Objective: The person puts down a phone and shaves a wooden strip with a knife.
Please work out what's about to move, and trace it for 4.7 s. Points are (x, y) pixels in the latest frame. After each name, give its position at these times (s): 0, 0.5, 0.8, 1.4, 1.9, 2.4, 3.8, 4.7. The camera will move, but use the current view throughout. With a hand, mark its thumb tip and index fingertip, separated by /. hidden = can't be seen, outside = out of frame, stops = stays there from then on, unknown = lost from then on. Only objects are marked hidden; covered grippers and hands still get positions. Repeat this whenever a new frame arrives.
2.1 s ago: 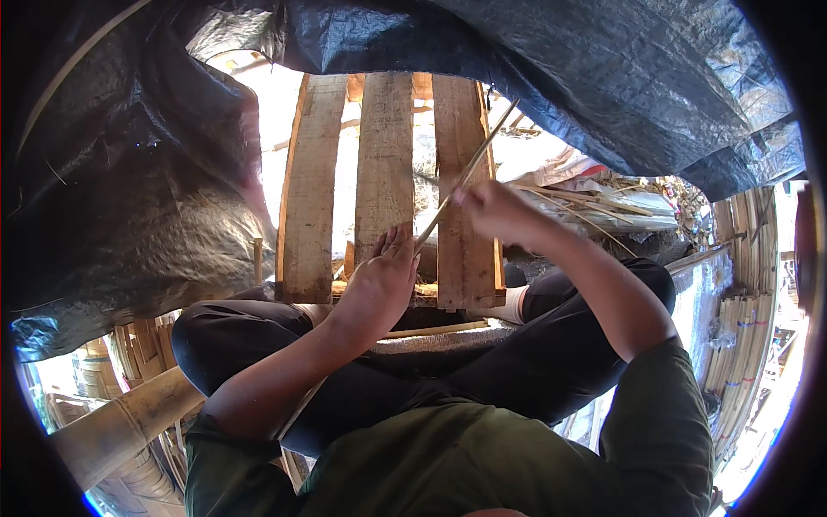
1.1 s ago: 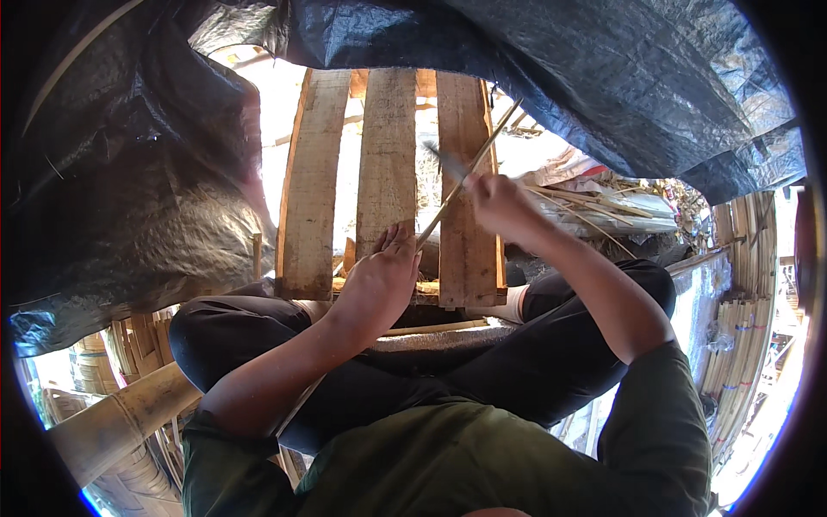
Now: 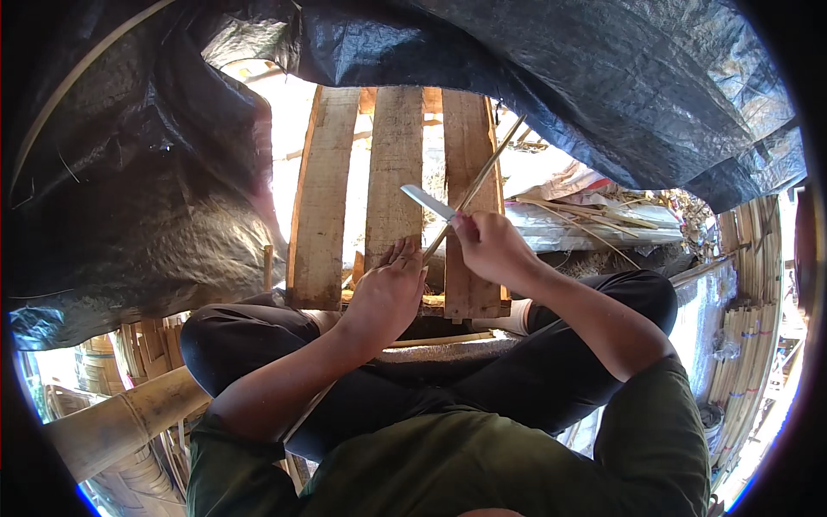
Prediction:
knife with pink handle: (445, 212) (483, 183) (490, 170) (512, 152) (497, 167) (501, 164) (523, 139) (498, 151)
left hand: (421, 272)/(412, 250) (425, 287)/(432, 261) (423, 287)/(430, 255) (421, 293)/(427, 263) (417, 288)/(417, 260) (416, 282)/(418, 251) (412, 271)/(417, 241) (421, 272)/(418, 244)
right hand: (455, 216)/(468, 238) (478, 197)/(493, 224) (485, 187)/(498, 210) (503, 164)/(511, 186) (505, 170)/(518, 193) (512, 163)/(521, 187) (544, 161)/(543, 167) (498, 158)/(509, 180)

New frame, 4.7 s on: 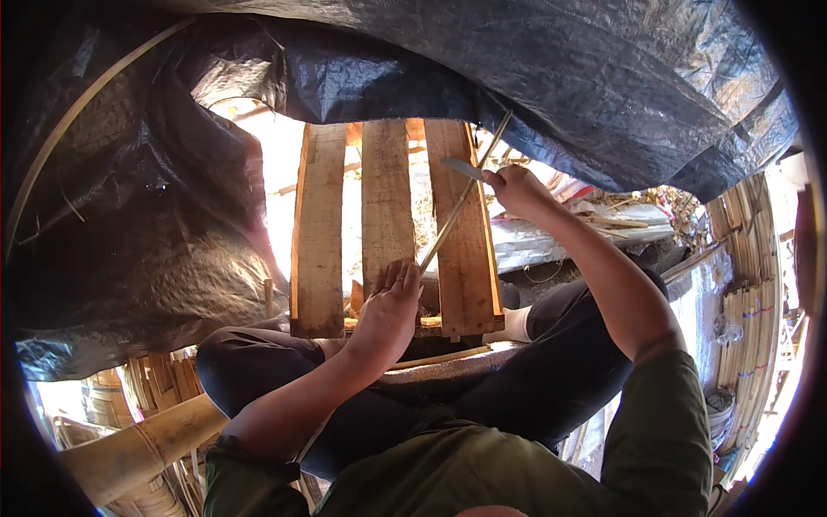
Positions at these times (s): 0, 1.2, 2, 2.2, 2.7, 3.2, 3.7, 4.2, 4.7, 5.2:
knife with pink handle: (478, 174) (445, 213) (463, 191) (466, 186) (432, 226) (454, 206) (454, 194) (442, 210) (469, 181) (468, 183)
long thin bamboo strip: (423, 266) (413, 272) (413, 273) (413, 273) (413, 276) (413, 273) (415, 272) (414, 273) (414, 276) (418, 296)
left hand: (414, 296)/(409, 270) (406, 297)/(406, 266) (406, 298)/(406, 267) (406, 297)/(405, 267) (405, 299)/(405, 265) (404, 298)/(406, 266) (407, 298)/(406, 267) (405, 299)/(405, 266) (404, 301)/(403, 270) (407, 322)/(410, 291)
right hand: (478, 181)/(491, 200) (461, 203)/(469, 223) (470, 185)/(486, 208) (468, 185)/(483, 210) (451, 221)/(472, 244) (455, 205)/(472, 230) (453, 207)/(469, 232) (447, 216)/(461, 235) (472, 185)/(486, 208) (466, 202)/(491, 215)

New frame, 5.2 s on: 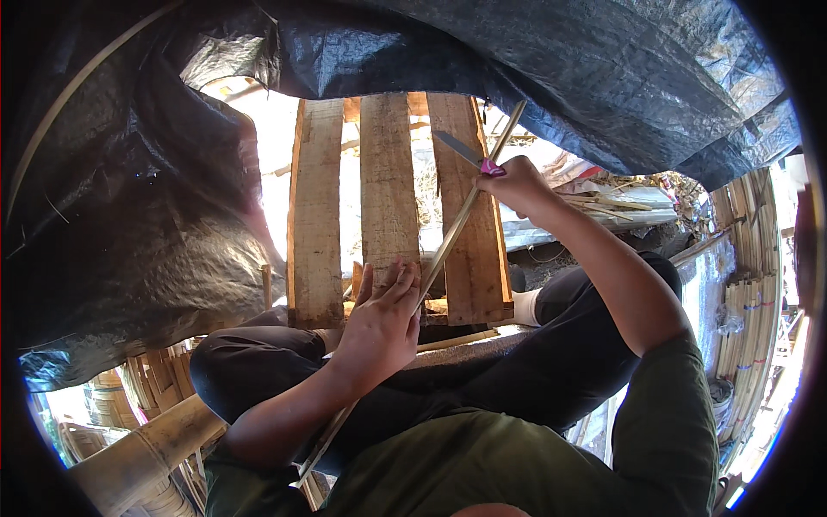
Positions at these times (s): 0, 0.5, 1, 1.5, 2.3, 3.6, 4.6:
knife with pink handle: (478, 160) (465, 184) (452, 213) (438, 232) (451, 215) (457, 213) (468, 187)
left hand: (414, 310)/(417, 277) (427, 297)/(421, 265) stops
right hand: (475, 180)/(502, 195) (471, 189)/(492, 212) (465, 202)/(485, 228) (459, 216)/(483, 241) (458, 215)/(478, 237) (472, 201)/(495, 228) (473, 185)/(488, 208)

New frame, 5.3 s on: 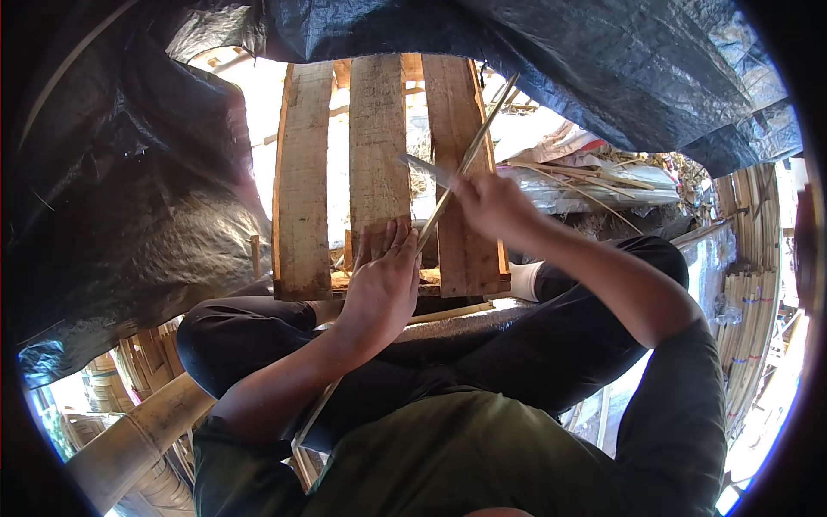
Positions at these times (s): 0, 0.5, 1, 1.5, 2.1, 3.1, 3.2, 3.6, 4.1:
knife with pink handle: (446, 178) (444, 182) (438, 190) (444, 174) (446, 181) (451, 179) (454, 178) (446, 186) (467, 150)
right hand: (463, 170)/(483, 203) (464, 170)/(482, 201) (449, 189)/(474, 211) (447, 197)/(469, 219) (462, 172)/(480, 195) (468, 172)/(483, 194) (466, 179)/(481, 199) (463, 173)/(480, 200) (461, 171)/(482, 198)

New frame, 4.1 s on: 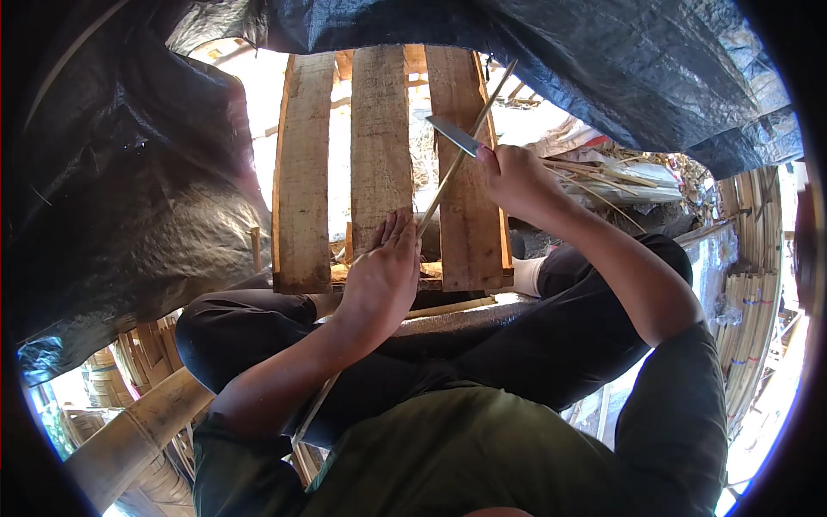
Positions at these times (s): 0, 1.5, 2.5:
knife with pink handle: (472, 146) (470, 144) (443, 186)

